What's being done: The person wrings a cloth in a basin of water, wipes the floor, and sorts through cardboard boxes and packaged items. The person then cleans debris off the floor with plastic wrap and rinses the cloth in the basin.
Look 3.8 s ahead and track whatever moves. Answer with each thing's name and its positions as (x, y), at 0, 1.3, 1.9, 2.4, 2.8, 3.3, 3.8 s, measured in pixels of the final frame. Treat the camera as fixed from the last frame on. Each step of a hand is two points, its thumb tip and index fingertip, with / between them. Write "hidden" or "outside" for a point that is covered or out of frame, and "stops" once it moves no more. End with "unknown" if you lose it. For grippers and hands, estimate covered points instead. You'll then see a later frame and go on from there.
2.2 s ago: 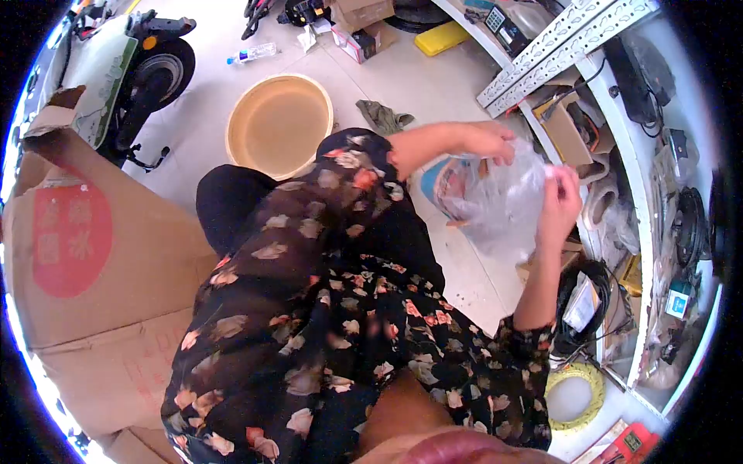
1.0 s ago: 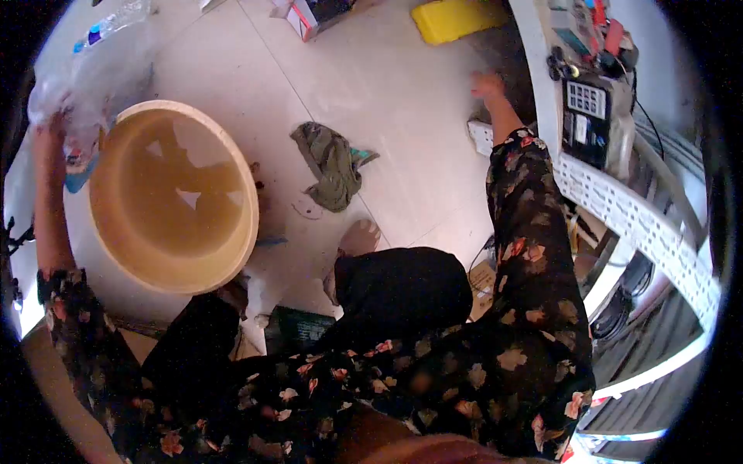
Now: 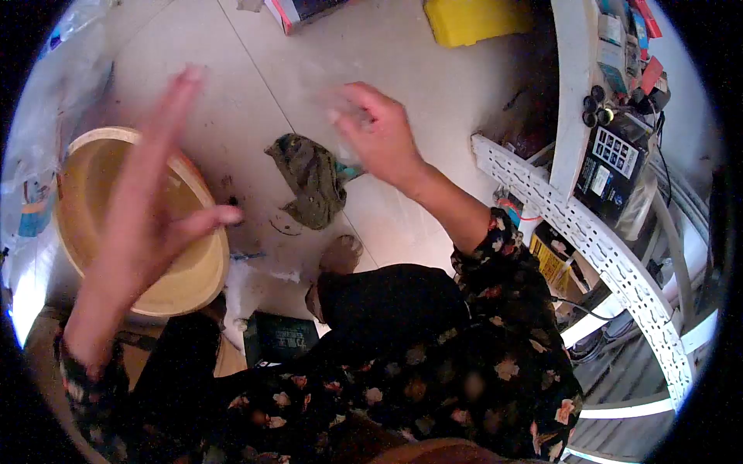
yellow plastic box: (478, 20) (535, 82) (538, 101) stops
clear plastic wrap: (331, 104) (185, 82) (200, 72) (188, 81) (182, 103) (173, 113) (195, 138)
olive green cloth: (310, 177) (310, 177) (310, 177) (367, 121) (500, 34) (455, 15) (417, 67)
left hand: (203, 168)/(205, 80) (161, 95)/(154, 61) (171, 85)/(166, 53) (164, 96)/(160, 66) (152, 123)/(141, 88) (145, 136)/(128, 107) (143, 134)/(139, 116)
right hand: (332, 117)/(329, 95) (502, 103)/(544, 101) (368, 147)/(367, 106) (422, 122)/(418, 113) (514, 47)/(525, 54) (445, 22)/(467, 11) (431, 82)/(436, 62)

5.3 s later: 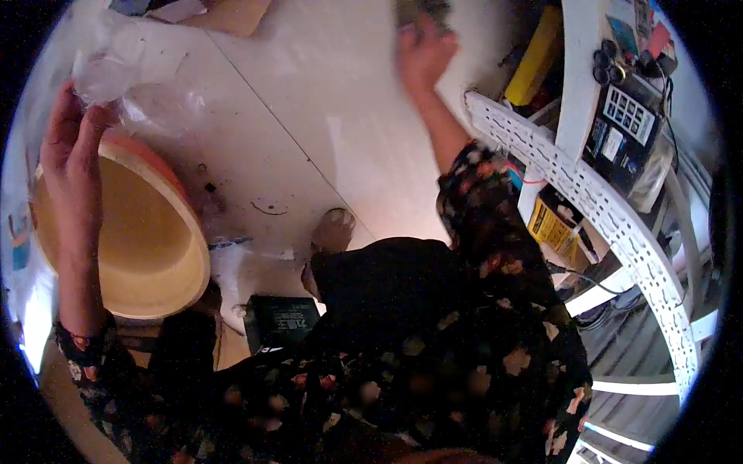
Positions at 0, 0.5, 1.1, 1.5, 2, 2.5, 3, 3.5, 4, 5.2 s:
clear plastic wrap: (130, 93) (142, 70) (156, 47) (156, 57) (134, 66) hidden hidden hidden hidden hidden
olive green cloth: (421, 16) (492, 70) (426, 54) (492, 22) (271, 140) (268, 154) stops
left hand: (93, 108)/(83, 79) (106, 96)/(99, 61) (114, 80)/(113, 45) (117, 96)/(119, 59) (96, 101)/(100, 57) unknown
right hand: (406, 38)/(422, 25) (483, 67)/(495, 63) (422, 79)/(433, 63) (489, 22)/(501, 18) (271, 157)/(253, 147) unknown

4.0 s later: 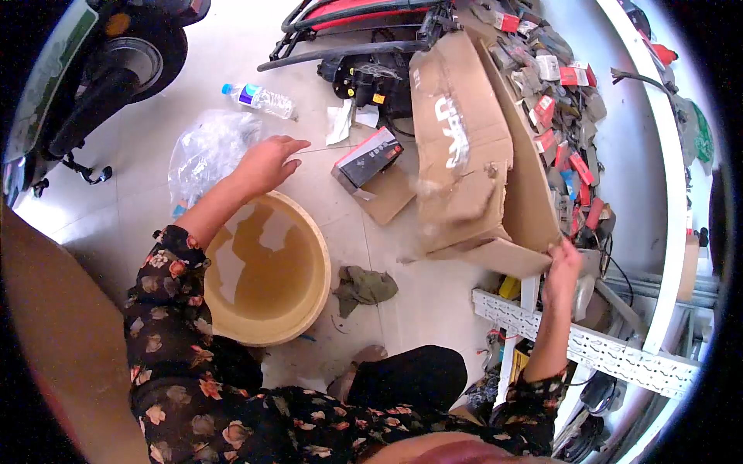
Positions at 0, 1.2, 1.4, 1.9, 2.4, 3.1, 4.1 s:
long open cardboard box: (482, 157) (422, 331) (425, 323) (448, 323) (421, 311) (431, 290) (446, 302)
blue and white package: hidden (405, 261) (405, 261) (405, 261) (405, 261) (440, 254) (456, 299)
left hand: (293, 161)/(305, 143) (434, 329)/(405, 307) (433, 321)/(416, 310) (421, 341)/(420, 314) (407, 352)/(398, 319) (405, 356)/(396, 318) (406, 346)/(411, 319)
right hand: (553, 245)/(549, 231) (481, 399)/(485, 383) (482, 401)/(485, 385) (499, 394)/(502, 381) (478, 382)/(495, 368) (416, 253)/(413, 232) (444, 322)/(463, 294)

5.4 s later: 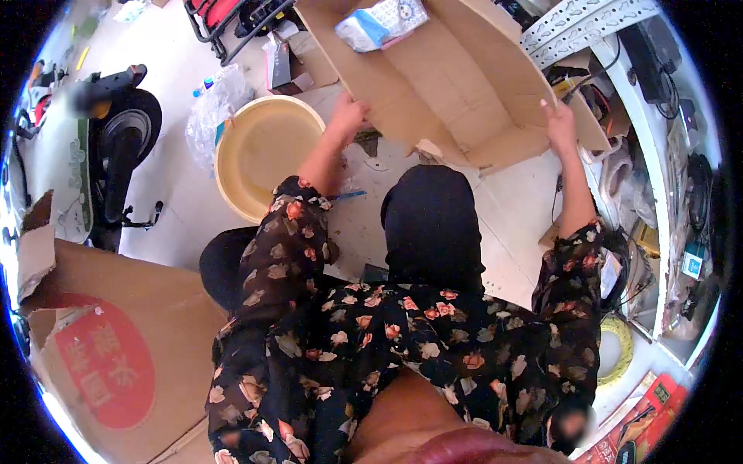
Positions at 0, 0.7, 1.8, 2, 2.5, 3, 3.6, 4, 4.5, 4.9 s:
olive green cloth: (368, 140) (368, 140) (368, 140) (368, 140) (368, 140) (368, 140) (379, 121) (379, 122) (402, 120) (425, 125)
long open cardboard box: (441, 81) (422, 107) (416, 118) (420, 119) (432, 119) (488, 163) (537, 243) (544, 229) (545, 193) (545, 193)
left hand: (371, 101)/(370, 91) (378, 115)/(374, 74) (332, 46)/(320, 45) (345, 51)/(331, 46) (404, 58)/(405, 40) (384, 93)/(385, 69) (374, 131)/(370, 110) (372, 140)/(362, 112) (394, 127)/(392, 112) (298, 69)/(267, 58)
right hand: (542, 101)/(542, 103) (498, 118)/(499, 112) (495, 119)/(495, 110) (493, 120)/(493, 112) (499, 123)/(499, 116) (568, 220)/(571, 213) (545, 310)/(544, 310) (566, 261)/(574, 244) (421, 126)/(419, 129) (420, 130)/(433, 119)

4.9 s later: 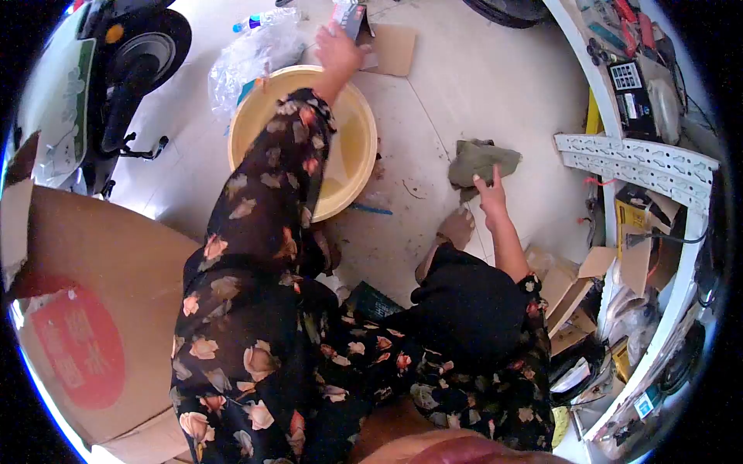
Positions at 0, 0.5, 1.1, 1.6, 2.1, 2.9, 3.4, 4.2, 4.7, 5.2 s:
long open cardboard box: (565, 292) (565, 292) (565, 292) (565, 292) (558, 312) (557, 313) (568, 328) (560, 312) (566, 307) (518, 189)
small black and pink carton: (358, 26) (422, 35) (543, 146) (584, 223) (579, 318) (557, 319) (555, 315) (548, 310) (547, 308) hidden
left hand: (364, 47)/(331, 20) (396, 43)/(375, 28) (527, 167)/(517, 133) (584, 228)/(577, 201) (604, 321)/(588, 305) (579, 313)/(554, 303) (578, 307)/(561, 292) (546, 292)/(553, 282) (547, 291)/(550, 286) (621, 291)/(639, 281)
right hand: (476, 178)/(494, 168) (495, 164)/(493, 153) (585, 215)/(572, 186) (573, 280)/(573, 268) (557, 321)/(556, 316) (559, 325)/(549, 309) (559, 330)/(566, 321) (559, 320)/(556, 321) (554, 315)/(563, 311) (564, 274)/(583, 259)

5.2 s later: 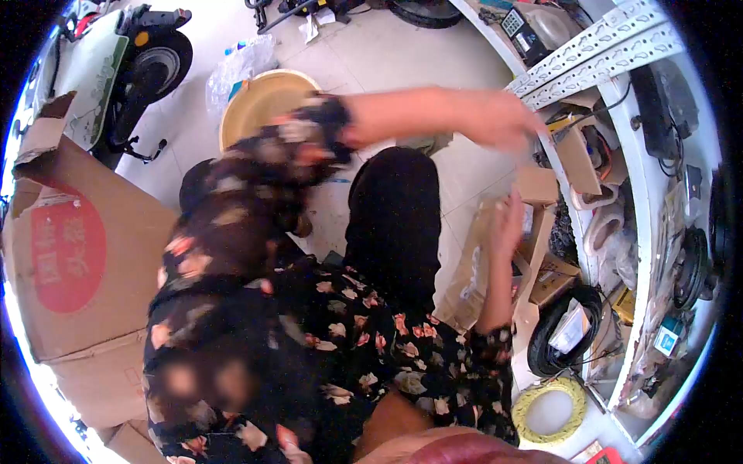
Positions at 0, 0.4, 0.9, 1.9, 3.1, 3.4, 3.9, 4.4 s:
olive green cloth: (425, 143) (419, 132) (426, 90) (397, 35) (340, 84) (370, 104) (476, 122) (385, 129)
left hand: (523, 144)/(546, 137) (214, 108)/(220, 90) (235, 105)/(247, 89) (226, 86)/(229, 90) (237, 75)/(243, 77) (237, 97)/(244, 92) (221, 98)/(225, 96) (241, 95)/(246, 93)
right hand: (497, 208)/(514, 189) (406, 140)/(433, 122) (420, 84)/(432, 77) (387, 33)/(397, 27) (338, 90)/(328, 81) (379, 107)/(364, 97) (475, 109)/(491, 110) (382, 134)/(373, 122)

